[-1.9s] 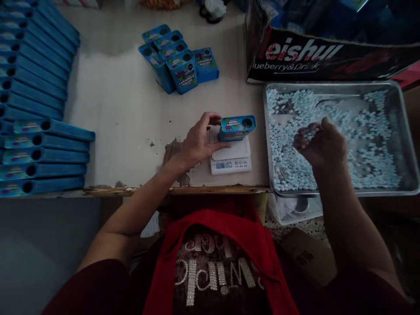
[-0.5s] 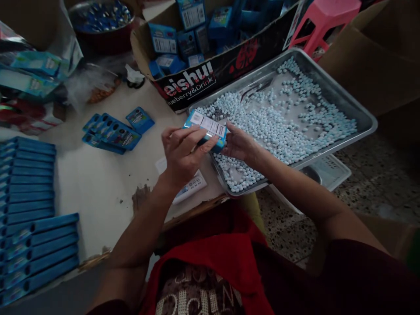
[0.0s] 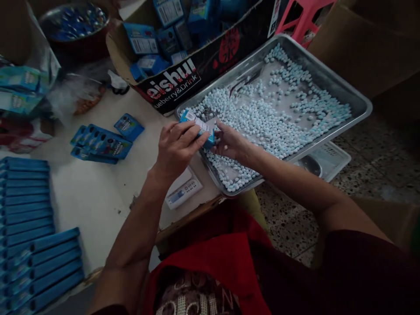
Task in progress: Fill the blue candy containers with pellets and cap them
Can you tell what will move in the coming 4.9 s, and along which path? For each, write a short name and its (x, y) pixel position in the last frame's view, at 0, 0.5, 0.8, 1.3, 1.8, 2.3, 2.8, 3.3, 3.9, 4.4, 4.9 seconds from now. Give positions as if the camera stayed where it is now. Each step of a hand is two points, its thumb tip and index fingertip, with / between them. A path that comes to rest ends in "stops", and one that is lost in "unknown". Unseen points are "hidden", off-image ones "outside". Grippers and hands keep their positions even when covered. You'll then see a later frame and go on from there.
blue candy container: (198, 126) (183, 134) (155, 171) (151, 176) (151, 176) (151, 176) (151, 176) (134, 170) (45, 229) (44, 233) (40, 240)
blue candy container: (115, 147) (115, 147) (115, 147) (115, 147) (115, 147) (115, 147) (115, 147) (115, 147) (121, 145) (157, 170) (151, 174)
left hand: (200, 143)/(207, 137) (181, 141)/(168, 132) (160, 174)/(147, 168) (130, 206)/(120, 199) (119, 218)/(108, 215) (126, 209)/(111, 203) (142, 193)/(129, 184) (137, 172)/(132, 161) (52, 224)/(50, 215) (58, 235)/(50, 226) (49, 232)/(41, 238)

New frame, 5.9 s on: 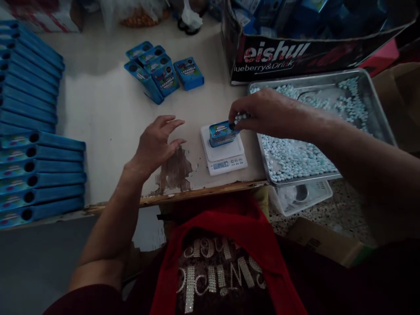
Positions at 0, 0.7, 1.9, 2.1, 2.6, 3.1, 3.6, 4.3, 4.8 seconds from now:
blue candy container: (224, 133) (224, 133) (225, 132) (247, 127) (247, 122) (65, 84) (46, 127) (48, 127) (44, 129)
blue candy container: (144, 82) (144, 82) (144, 82) (144, 82) (144, 82) (144, 82) (157, 85) (218, 137) (220, 138)
left hand: (190, 142)/(184, 127) (175, 142)/(172, 129) (232, 140)/(221, 124) (249, 137)/(252, 126) (250, 128)/(244, 115) (68, 82)/(53, 66) (36, 127)/(43, 114) (72, 127)/(53, 108) (159, 168)/(159, 150)
right hand: (235, 127)/(232, 128) (249, 109)/(240, 109) (283, 138)/(280, 132) (280, 118)/(268, 127) (267, 131)/(264, 123) (191, 91)/(186, 90) (162, 74)/(156, 78) (228, 136)/(236, 135) (268, 156)/(267, 132)

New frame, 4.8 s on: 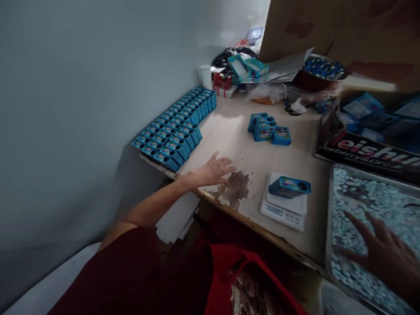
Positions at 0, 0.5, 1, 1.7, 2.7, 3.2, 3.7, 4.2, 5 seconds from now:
blue candy container: (289, 187) (289, 187) (289, 187) (289, 187) (294, 188) (317, 186) (354, 194) (286, 181) (291, 187)
left hand: (225, 180)/(233, 169) (221, 189)/(229, 182) (241, 185)/(248, 177) (278, 197)/(275, 172) (296, 194)/(294, 183) (311, 185)/(326, 188) (353, 191)/(366, 196) (298, 192)/(284, 175) (235, 168)/(226, 158)
right hand: (333, 240)/(340, 214) (352, 226)/(356, 228) (406, 237)/(418, 237) (348, 186)/(358, 195) (354, 198)/(360, 200) (366, 194)/(354, 197) (358, 203)/(351, 202) (352, 200)/(357, 199) (361, 212)/(371, 216)

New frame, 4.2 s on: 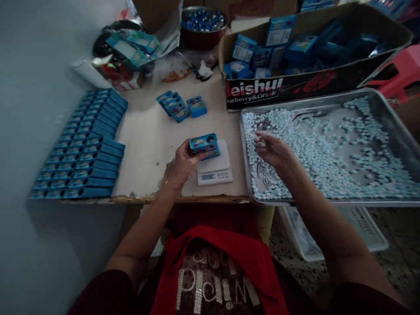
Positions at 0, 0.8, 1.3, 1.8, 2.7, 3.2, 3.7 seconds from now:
blue candy container: (205, 147) (212, 150) (212, 150) (213, 149) (208, 143) (211, 144) (118, 115)
left hand: (210, 152)/(200, 143) (151, 161)/(142, 155) (161, 160)/(154, 155) (211, 155)/(207, 144) (204, 149)/(215, 143) (205, 147)/(211, 139) (125, 119)/(116, 105)
right hand: (255, 136)/(257, 133) (261, 142)/(264, 142) (250, 137)/(256, 139) (243, 142)/(245, 137) (215, 144)/(217, 143) (223, 146)/(221, 140) (242, 131)/(245, 129)

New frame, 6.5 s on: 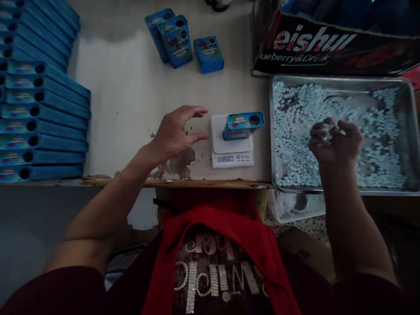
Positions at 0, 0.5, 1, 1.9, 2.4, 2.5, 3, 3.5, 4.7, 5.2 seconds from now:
blue candy container: (242, 126) (242, 125) (242, 126) (238, 127) (238, 127) (239, 126) (241, 126) (241, 126) (239, 111) (59, 43)
blue candy container: (209, 54) (209, 54) (209, 54) (209, 54) (209, 54) (209, 54) (209, 54) (209, 54) (209, 54) (213, 63)
left hand: (215, 138)/(207, 114) (240, 144)/(231, 114) (221, 140)/(212, 114) (193, 142)/(189, 120) (198, 142)/(196, 124) (199, 142)/(197, 124) (202, 140)/(199, 123) (227, 142)/(218, 109) (236, 117)/(244, 104) (63, 36)/(58, 31)
right hand: (333, 118)/(336, 129) (319, 118)/(316, 132) (286, 121)/(288, 121) (249, 116)/(252, 117) (245, 121)/(249, 114) (250, 119)/(254, 111) (264, 103)/(275, 109) (255, 110)/(262, 108) (243, 61)/(247, 64) (210, 66)/(212, 49)

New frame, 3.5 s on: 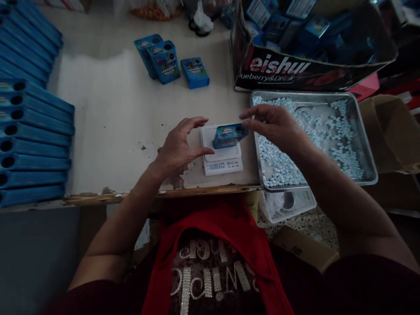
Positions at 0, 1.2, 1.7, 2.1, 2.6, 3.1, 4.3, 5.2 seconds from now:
blue candy container: (230, 136) (227, 122) (44, 61) (54, 83) (51, 85) hidden hidden (58, 85)
blue candy container: (195, 72) (195, 72) (199, 77) (203, 78) (224, 133) stops
left hand: (218, 150)/(208, 121) (225, 127)/(231, 115) (49, 54)/(41, 48) (65, 80)/(59, 78) (63, 81)/(44, 70) (82, 73)/(62, 55) (192, 141)/(190, 126) (197, 136)/(187, 125)
right hand: (241, 122)/(246, 119) (227, 80)/(230, 82) (197, 81)/(198, 66) (206, 75)/(214, 70) (231, 135)/(232, 133) (269, 135)/(270, 134) (236, 127)/(228, 133) (269, 154)/(267, 149)

